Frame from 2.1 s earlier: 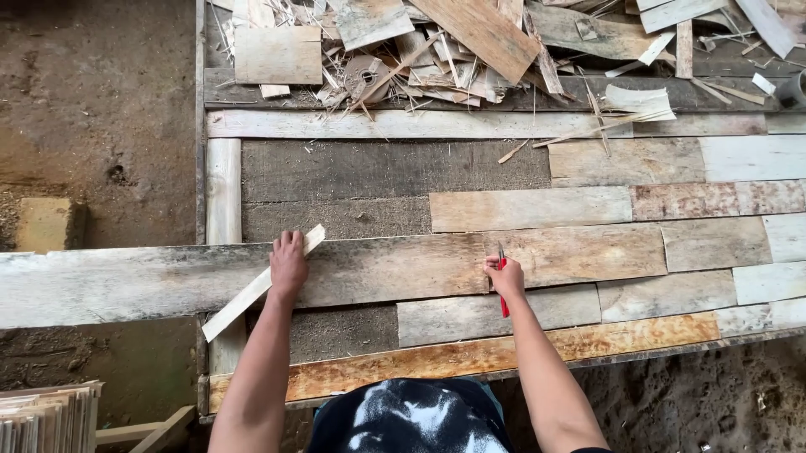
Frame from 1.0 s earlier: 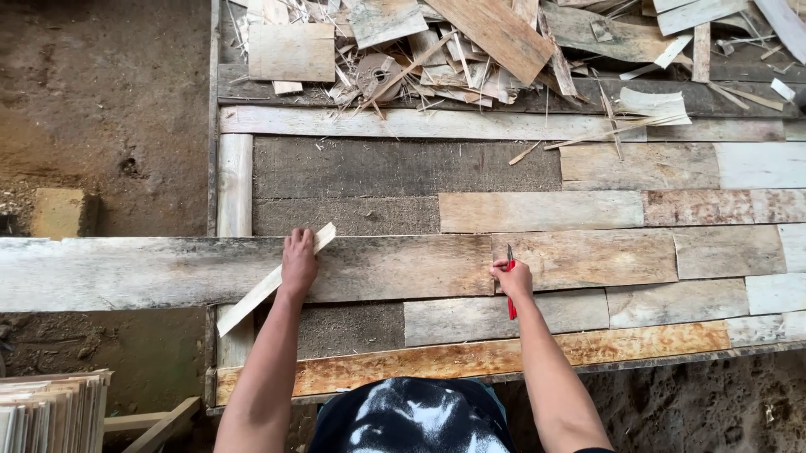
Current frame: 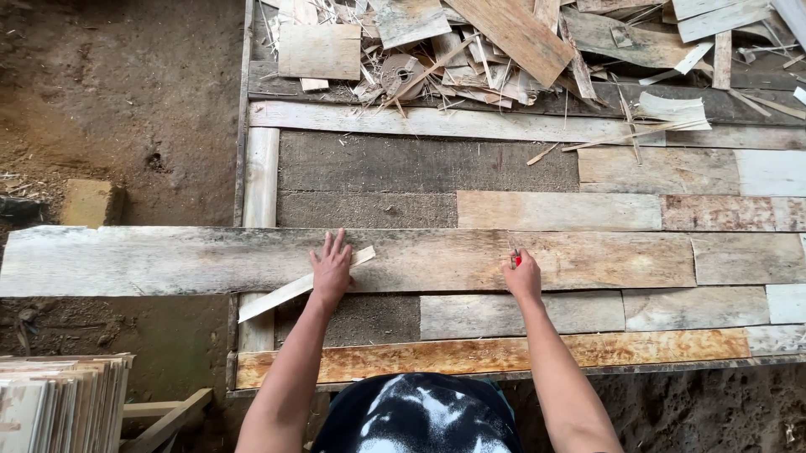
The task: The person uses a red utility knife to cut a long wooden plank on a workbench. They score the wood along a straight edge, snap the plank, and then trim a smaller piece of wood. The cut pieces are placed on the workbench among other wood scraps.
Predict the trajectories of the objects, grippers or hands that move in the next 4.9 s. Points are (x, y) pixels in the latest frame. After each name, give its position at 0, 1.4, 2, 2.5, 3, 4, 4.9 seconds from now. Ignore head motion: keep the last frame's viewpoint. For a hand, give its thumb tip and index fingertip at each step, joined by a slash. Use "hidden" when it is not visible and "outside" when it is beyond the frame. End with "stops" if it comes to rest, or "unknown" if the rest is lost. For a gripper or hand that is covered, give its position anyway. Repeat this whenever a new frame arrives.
red utility knife: (516, 259) (533, 268) (525, 268) (522, 277) (523, 280) (520, 281) (397, 263)
long thin wooden plank: (262, 260) (260, 261) (249, 262) (254, 262) (253, 265) (250, 269) (241, 264)
narrow pale wood strip: (306, 284) (282, 301) (283, 282) (288, 283) (289, 286) (289, 289) (298, 302)
left hand: (351, 286)/(347, 254) (321, 283)/(329, 279) (330, 299)/(330, 259) (333, 298)/(333, 260) (333, 300)/(334, 262) (337, 288)/(335, 262) (339, 277)/(330, 264)
right hand: (505, 266)/(509, 257) (508, 258)/(518, 248) (508, 262)/(510, 255) (505, 270)/(507, 263) (503, 269)/(506, 263) (506, 271)/(509, 266) (391, 274)/(392, 262)

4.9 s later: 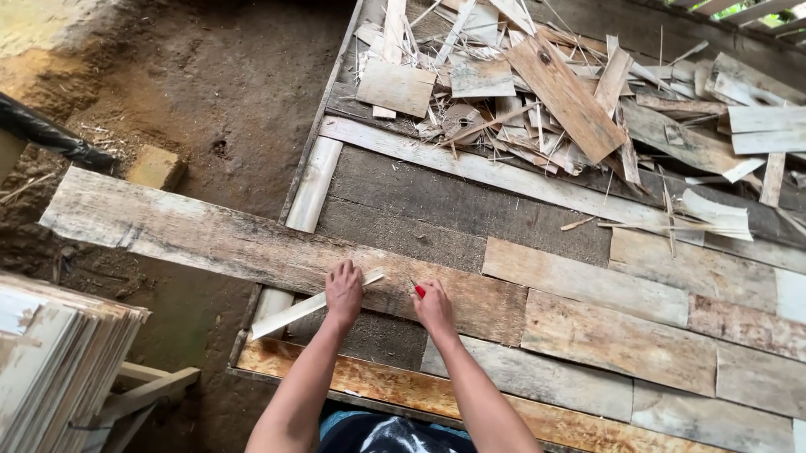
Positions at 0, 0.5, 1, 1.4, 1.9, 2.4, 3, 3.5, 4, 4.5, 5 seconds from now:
red utility knife: (419, 291) (419, 284) (423, 279) (349, 271) (314, 249) (308, 249) (298, 248) (294, 252) (287, 267) (289, 274) (277, 292)
narrow pale wood strip: (316, 303) (276, 297) (235, 279) (242, 277) (238, 278) (239, 280) stops
left hand: (360, 290)/(355, 275) (307, 266)/(316, 252) (282, 265)/(291, 239) stops
right hand: (411, 299)/(415, 289) (408, 301)/(416, 289) (412, 298)/(421, 284) (330, 272)/(347, 270) (304, 257)/(315, 261) (297, 257)/(310, 261) (283, 259)/(298, 262) (275, 265)/(292, 268) (271, 282)/(285, 282) (271, 289)/(289, 289) (258, 307)/(277, 307)

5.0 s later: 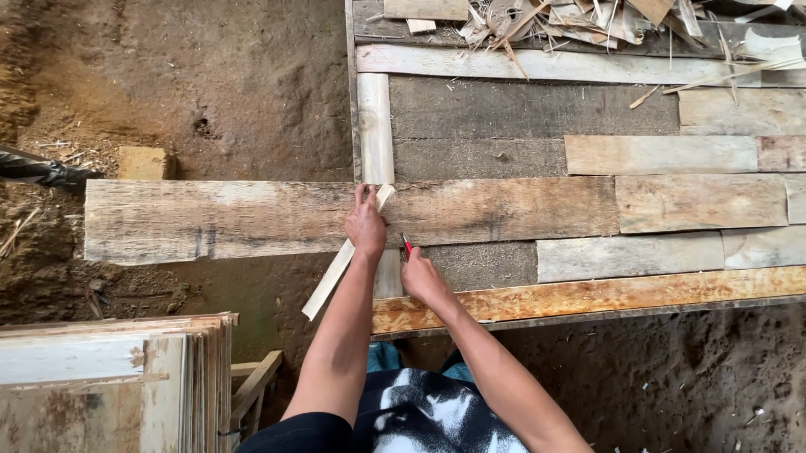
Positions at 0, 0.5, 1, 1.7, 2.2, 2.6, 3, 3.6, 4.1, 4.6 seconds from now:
red utility knife: (408, 248) (444, 253) (498, 255) (547, 231) (569, 209) (568, 203) (575, 199) (500, 205) stops
long thin wooden plank: (356, 215) (368, 215) (378, 215) (424, 203) (447, 173) (449, 172) stops
narrow pale wood strip: (348, 252) (348, 251) (343, 240) (390, 206) (460, 196) (446, 191) (458, 186) (469, 187) stops
left hand: (384, 224)/(374, 191) (385, 224)/(374, 191) (388, 225)/(373, 185) (397, 168)/(401, 166) (459, 148)/(450, 145) (464, 138)/(449, 144) (466, 146)/(448, 135) (465, 154)/(445, 124) (479, 182)/(475, 144) (476, 187)/(472, 145)
right hand: (400, 268)/(410, 263) (436, 269)/(436, 275) (489, 233)/(492, 243) (533, 213)/(535, 217) (555, 191)/(559, 196) (555, 187)/(560, 191) (562, 181)/(564, 190) (481, 206)/(482, 203) stops

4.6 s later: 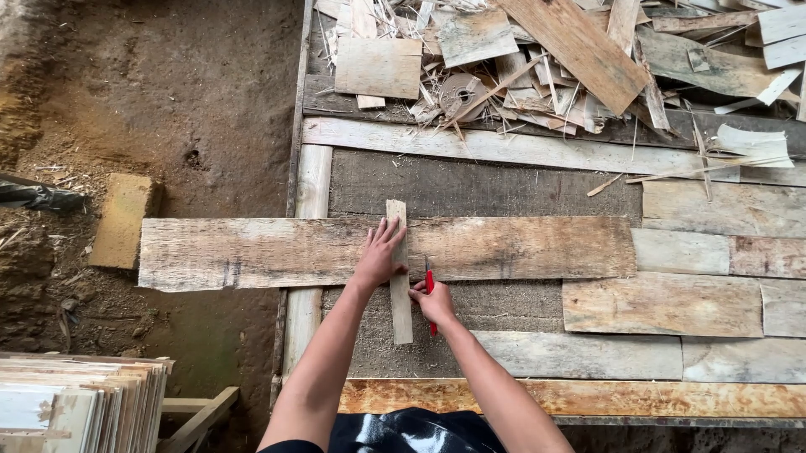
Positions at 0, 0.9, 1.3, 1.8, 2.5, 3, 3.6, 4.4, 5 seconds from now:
red utility knife: (431, 292) (430, 292) (431, 291) (429, 289) (426, 288) (423, 242) (412, 240) (423, 258) (413, 241)
right hand: (410, 293)/(414, 289) (411, 291)/(416, 290) (407, 291)/(415, 290) (412, 294)/(418, 294) (409, 293)/(410, 292) (416, 255)/(423, 254) (401, 262)/(411, 258) (415, 274)/(424, 271) (404, 259)/(414, 257)

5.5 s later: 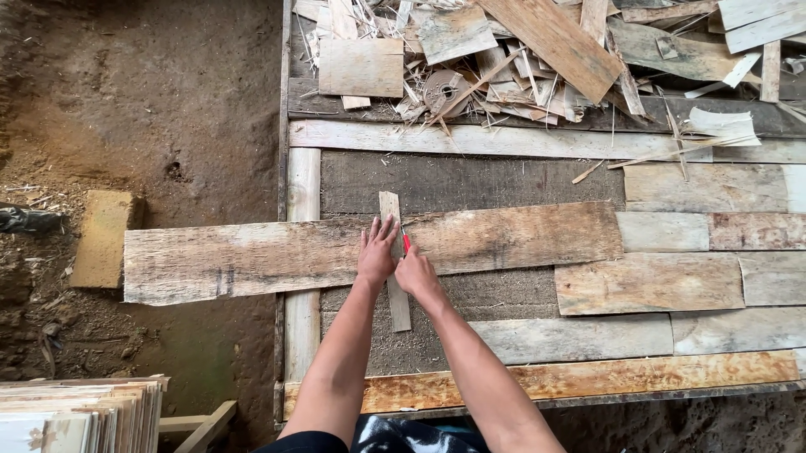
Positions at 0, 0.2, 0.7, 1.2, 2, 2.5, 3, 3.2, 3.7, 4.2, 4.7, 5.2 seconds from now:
red utility knife: (407, 244) (408, 262) (420, 277) (408, 244) (409, 290) (417, 268) (407, 241) (405, 242) (415, 304) (416, 287) (453, 187) (501, 287)
narrow pale wood strip: (395, 260) (396, 260) (394, 259) (395, 261) (395, 259) (395, 258) (396, 260) (396, 259) (395, 259) (395, 252) (433, 148) (454, 62)
left hand: (402, 263)/(398, 225) (398, 264)/(399, 224) (401, 269)/(397, 223) (400, 262)/(398, 225) (401, 268)/(397, 223) (402, 268)/(398, 224) (400, 262)/(398, 224) (400, 261)/(398, 225) (400, 266)/(397, 223) (396, 254)/(389, 217) (380, 223)/(377, 212) (393, 223)/(389, 220)
right hand: (397, 263)/(408, 260) (400, 282)/(410, 278) (413, 298)/(420, 298) (400, 261)/(410, 265) (398, 315)/(412, 309) (408, 289)/(417, 291) (402, 259)/(411, 261) (398, 262)/(407, 262) (410, 322)/(416, 325) (390, 303)/(421, 286) (427, 202)/(441, 209) (485, 272)/(488, 277)

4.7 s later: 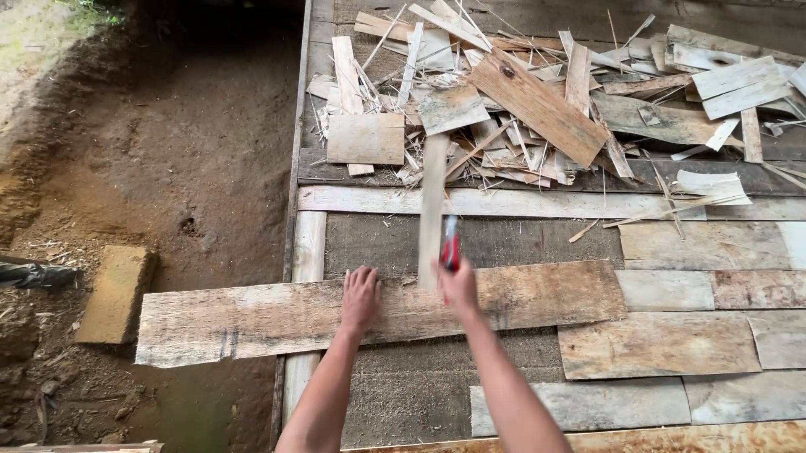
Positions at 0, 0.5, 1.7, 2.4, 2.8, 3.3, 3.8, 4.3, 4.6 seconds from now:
red utility knife: (451, 252) (502, 349) (528, 352) (520, 360) (511, 346) (517, 339) (535, 321) (544, 311) (548, 305)
long thin wooden plank: (383, 311) (382, 310) (398, 327) (402, 333) (398, 330) (396, 321) (404, 321) (412, 326) (418, 321)
narrow pale wood strip: (432, 211) (450, 136) stops
left hand: (381, 284)/(379, 273) (394, 284)/(390, 281) (398, 284)/(387, 306) (395, 288)/(387, 306) (396, 287)/(389, 302) (392, 285)/(388, 292) (414, 285)/(396, 304) (432, 299)/(411, 306) (443, 300)/(420, 311)
right hand: (426, 266)/(440, 272) (486, 334)/(489, 339) (515, 328)/(521, 339) (504, 337)/(505, 357) (496, 328)/(500, 340) (502, 319)/(504, 332) (522, 300)/(531, 311) (534, 290)/(542, 300) (537, 282)/(543, 288)

